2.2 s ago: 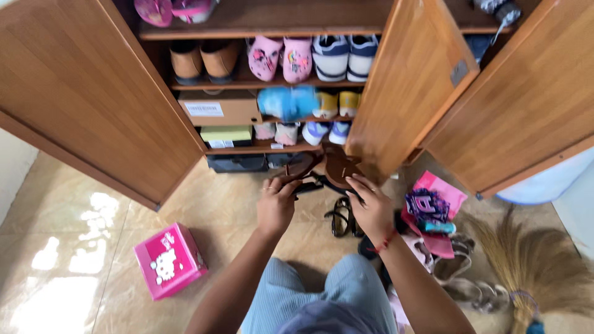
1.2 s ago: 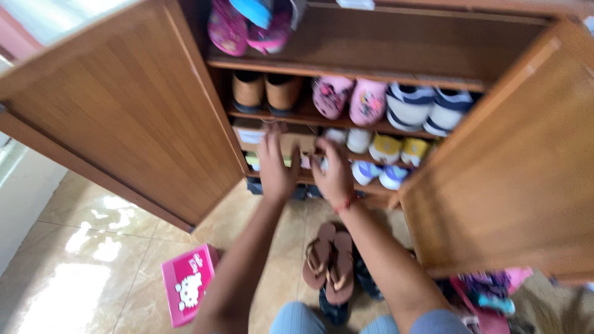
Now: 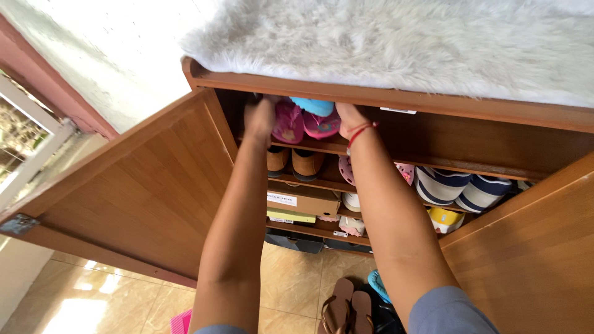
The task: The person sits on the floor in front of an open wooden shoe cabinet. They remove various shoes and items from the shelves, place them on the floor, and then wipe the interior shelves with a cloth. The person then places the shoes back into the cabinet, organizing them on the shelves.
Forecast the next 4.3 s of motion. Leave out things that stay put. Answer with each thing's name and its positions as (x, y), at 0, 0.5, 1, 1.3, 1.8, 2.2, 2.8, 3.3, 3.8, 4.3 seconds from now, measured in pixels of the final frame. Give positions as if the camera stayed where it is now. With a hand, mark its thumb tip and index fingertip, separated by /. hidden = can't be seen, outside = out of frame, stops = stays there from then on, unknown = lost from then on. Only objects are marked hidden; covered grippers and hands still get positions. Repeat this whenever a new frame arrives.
bunch of blue clog, pink sandals and beige slides: (306, 117) (306, 160) (303, 280) (304, 300) (270, 301) stops
left hand: (275, 91)/(275, 95) (294, 181)/(297, 172) (290, 298)/(289, 289) (296, 314)/(294, 302) (322, 317)/(329, 310) outside outside outside outside outside
right hand: (330, 84)/(326, 85) (325, 167)/(330, 163) (319, 301)/(319, 286) (319, 311)/(317, 309) (350, 315)/(348, 320) outside outside outside outside unknown

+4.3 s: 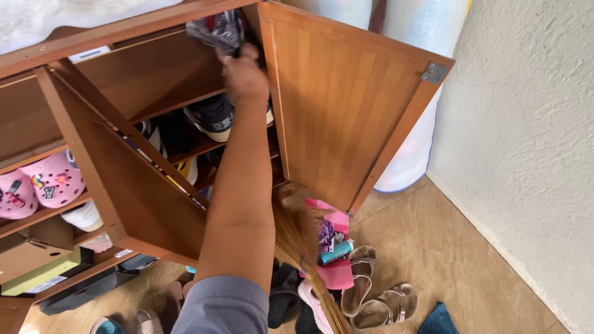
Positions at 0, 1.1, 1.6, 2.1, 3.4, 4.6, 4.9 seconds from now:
straw broom: hidden (348, 298) outside outside (30, 162) outside outside
folded silver and red umbrella: (219, 31) (284, 263) (284, 290) stops
left hand: (254, 51)/(226, 42) (289, 287)/(277, 271) outside/(236, 332) outside/(59, 315) outside outside outside

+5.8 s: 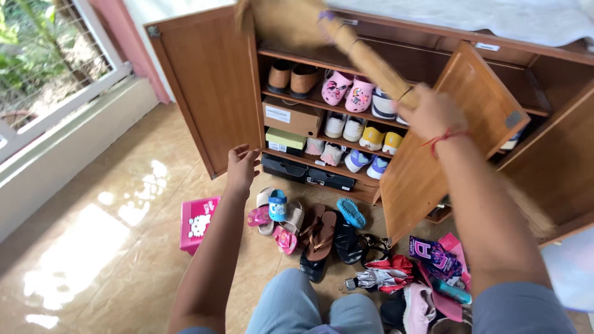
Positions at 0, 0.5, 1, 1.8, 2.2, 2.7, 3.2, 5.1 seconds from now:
straw broom: (348, 42) (327, 56) (336, 79) (339, 218) (345, 246) stops
dark teal cloth: outside outside outside outside outside outside outside (387, 93)
left hand: (257, 151)/(248, 148) (258, 156)/(249, 153) (273, 159)/(264, 154) (326, 225)/(323, 225) (379, 274)/(391, 257) outside/(467, 328) (437, 332)/(453, 317) (296, 85)/(290, 78)
right hand: (388, 109)/(409, 102) (387, 101)/(406, 89) (387, 118)/(406, 107) (373, 259)/(382, 248) (411, 295)/(420, 291) outside outside (383, 103)/(387, 103)

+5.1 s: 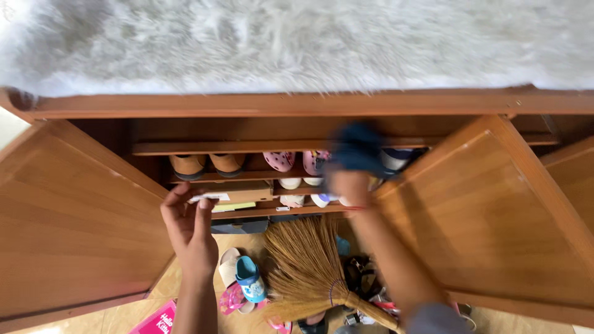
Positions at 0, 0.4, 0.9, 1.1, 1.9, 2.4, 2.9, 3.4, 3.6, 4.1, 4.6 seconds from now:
dark teal cloth: (357, 150) (318, 150) (233, 131) (257, 131) (188, 147) (268, 147) (203, 143) (164, 120) (176, 128) (375, 120) (271, 147)
left hand: (203, 202)/(186, 187) (190, 197)/(173, 186) (109, 170)/(67, 158) (143, 153)/(85, 144) (168, 169)/(129, 150) (169, 213)/(116, 202) (163, 224)/(121, 214) (177, 244)/(144, 233) (190, 249)/(160, 236) (236, 239)/(212, 218) (249, 230)/(223, 208)
right hand: (349, 153)/(355, 151) (288, 161)/(292, 161) (203, 158)/(220, 159) (235, 121)/(255, 126) (179, 127)/(195, 126) (260, 167)/(257, 159) (172, 167)/(192, 173) (206, 114)/(226, 122) (226, 107)/(247, 115) (339, 83)/(355, 97) (255, 155)/(279, 173)

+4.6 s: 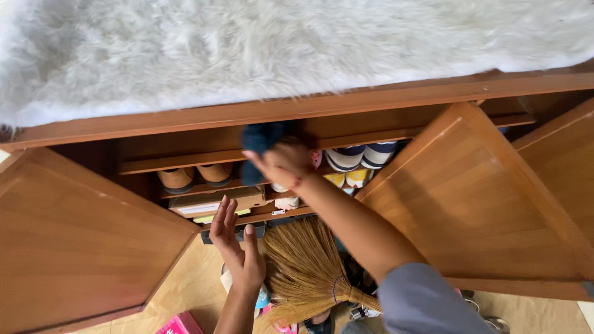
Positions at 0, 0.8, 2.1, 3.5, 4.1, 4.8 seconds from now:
dark teal cloth: (262, 144) (395, 289) (498, 82) (470, 117) (376, 93) (495, 198)
left hand: (248, 225)/(221, 206) (368, 312)/(351, 281) (461, 237)/(473, 246) (472, 91)/(460, 79) (491, 112)/(483, 88) (494, 157)/(493, 141)
right hand: (247, 153)/(273, 168) (412, 254)/(397, 252) (454, 103)/(456, 102) (478, 41)/(484, 45) (435, 79)/(435, 80) (533, 175)/(542, 163)

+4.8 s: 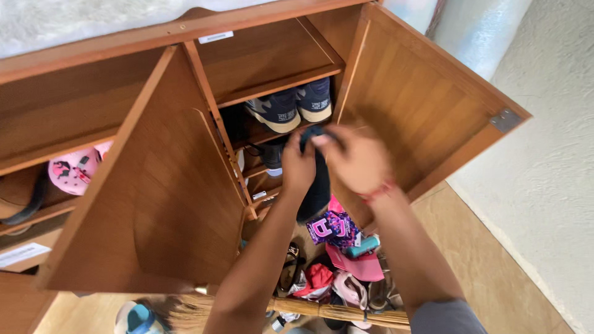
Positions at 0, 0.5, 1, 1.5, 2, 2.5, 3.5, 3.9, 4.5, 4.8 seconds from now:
dark teal cloth: (316, 172) (352, 59) (335, 164) (350, 150) (385, 173) (397, 136) (240, 210) outside (330, 184) (268, 89)
wooden cabinet door: (158, 190) (158, 190) (158, 190) (158, 190) (158, 190) (158, 190) (158, 190) (256, 171) (287, 162) (311, 157)
wooden cabinet door: (418, 107) (434, 104) (444, 100) (441, 93) (414, 97) (415, 99) (391, 114) stops
left hand: (313, 136)/(311, 123) (381, 61)/(365, 33) (333, 146)/(332, 144) (352, 141)/(352, 135) (405, 180)/(391, 155) (434, 168)/(428, 133) outside/(68, 282) (280, 282)/(260, 244) (314, 171)/(317, 150) (249, 76)/(243, 57)
right hand: (321, 143)/(331, 131) (495, 124)/(488, 115) (502, 127)/(500, 116) (499, 126)/(505, 109) (491, 137)/(468, 112) (483, 143)/(464, 119) (296, 207)/(262, 164) outside/(387, 297) (355, 199)/(363, 160) (355, 179)/(363, 157)

